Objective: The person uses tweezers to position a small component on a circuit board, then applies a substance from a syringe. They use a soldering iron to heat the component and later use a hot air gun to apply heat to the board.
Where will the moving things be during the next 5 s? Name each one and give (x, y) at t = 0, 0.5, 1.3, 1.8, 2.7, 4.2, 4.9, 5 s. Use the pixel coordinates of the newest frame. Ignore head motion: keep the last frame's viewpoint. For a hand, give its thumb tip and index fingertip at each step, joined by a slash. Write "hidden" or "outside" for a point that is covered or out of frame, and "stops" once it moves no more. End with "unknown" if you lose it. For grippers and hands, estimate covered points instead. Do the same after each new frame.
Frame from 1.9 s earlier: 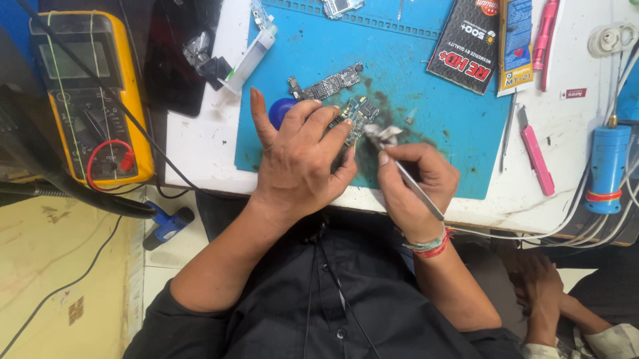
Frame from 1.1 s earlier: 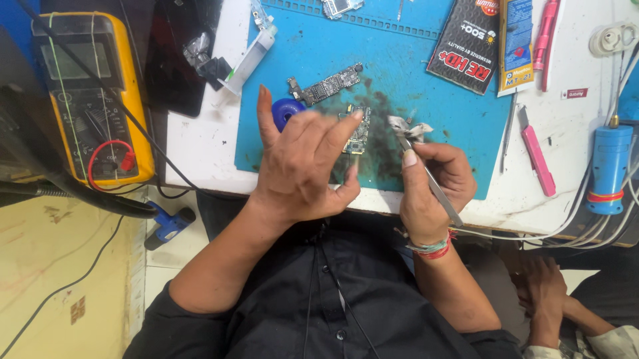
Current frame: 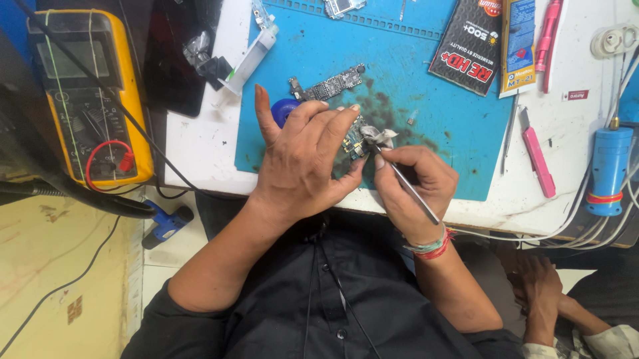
metal tweezers: (405, 183) (406, 180) (408, 183) (408, 183) (405, 185) (432, 179) (419, 167) (417, 169)
small crumpled grey cleaning wipe: (378, 137) (381, 133) (381, 135) (382, 134) (379, 138) (262, 37) (261, 28) (261, 28)
left hand: (363, 162)/(353, 105) (363, 162)/(352, 109) (364, 160)/(351, 117) (364, 162)/(352, 118) (363, 160)/(348, 121) (272, 78)/(244, 28) (367, 163)/(340, 92) (365, 162)/(345, 90)
right hand: (382, 158)/(387, 153) (383, 154)/(388, 149) (385, 157)/(391, 153) (384, 156)/(390, 153) (382, 158)/(387, 155) (426, 158)/(422, 144) (387, 145)/(389, 137) (380, 146)/(384, 139)

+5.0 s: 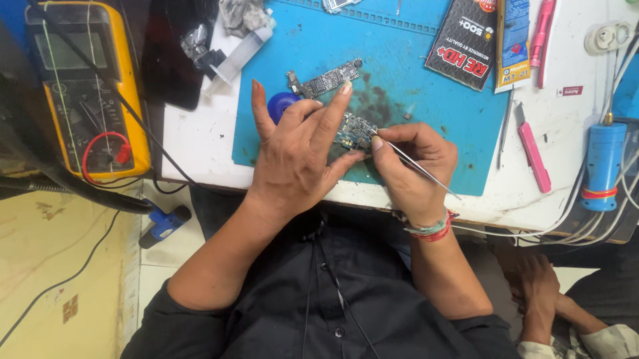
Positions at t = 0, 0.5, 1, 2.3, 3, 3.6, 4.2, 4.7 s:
small squarish circuit board: (354, 131) (355, 130) (355, 130) (355, 132) (360, 115) stops
left hand: (363, 157)/(343, 84) (362, 157)/(343, 83) (364, 158)/(344, 85) (354, 163)/(340, 124) (352, 142)/(349, 127) stops

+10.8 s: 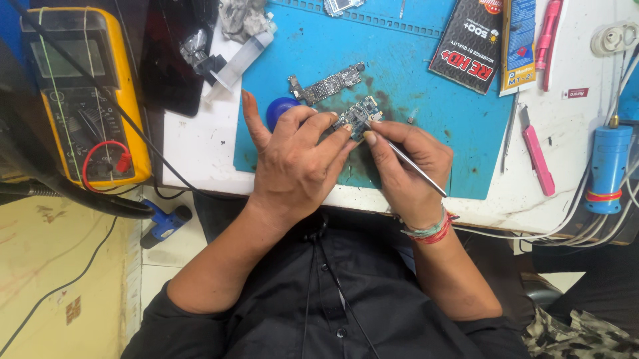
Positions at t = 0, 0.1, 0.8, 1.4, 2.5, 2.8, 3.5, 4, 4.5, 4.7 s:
metal tweezers: (405, 159) (405, 160) (405, 160) (408, 164) (439, 150) (436, 152) (404, 173) stops
small squarish circuit board: (360, 116) (361, 115) (361, 115) (361, 116) (375, 114) (365, 117) stops
left hand: (351, 144)/(348, 128) (351, 143)/(348, 127) (350, 143)/(347, 126) (351, 143)/(348, 128) (358, 145)/(375, 81) (369, 149)/(360, 79) (354, 143)/(349, 108) (354, 142)/(349, 126) stops
right hand: (369, 135)/(375, 122) (370, 135)/(375, 123) (370, 137)/(373, 126) (374, 135)/(379, 126) (428, 129)/(432, 111) (426, 130)/(427, 114) (381, 153)/(390, 141) stops

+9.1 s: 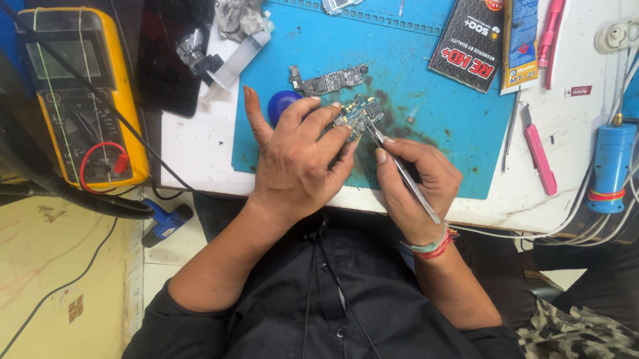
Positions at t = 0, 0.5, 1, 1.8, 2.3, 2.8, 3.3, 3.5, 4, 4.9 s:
metal tweezers: (402, 171) (404, 172) (404, 171) (402, 169) (401, 173) (405, 175) (421, 169) (422, 168) (418, 171) (417, 170)
right hand: (383, 152)/(389, 142) (382, 152)/(389, 142) (382, 153)/(388, 143) (380, 152)/(388, 142) (382, 152)/(389, 143) (382, 153)/(389, 143) (401, 151)/(408, 141) (400, 155)/(408, 143) (397, 149)/(404, 140) (399, 148)/(406, 142)

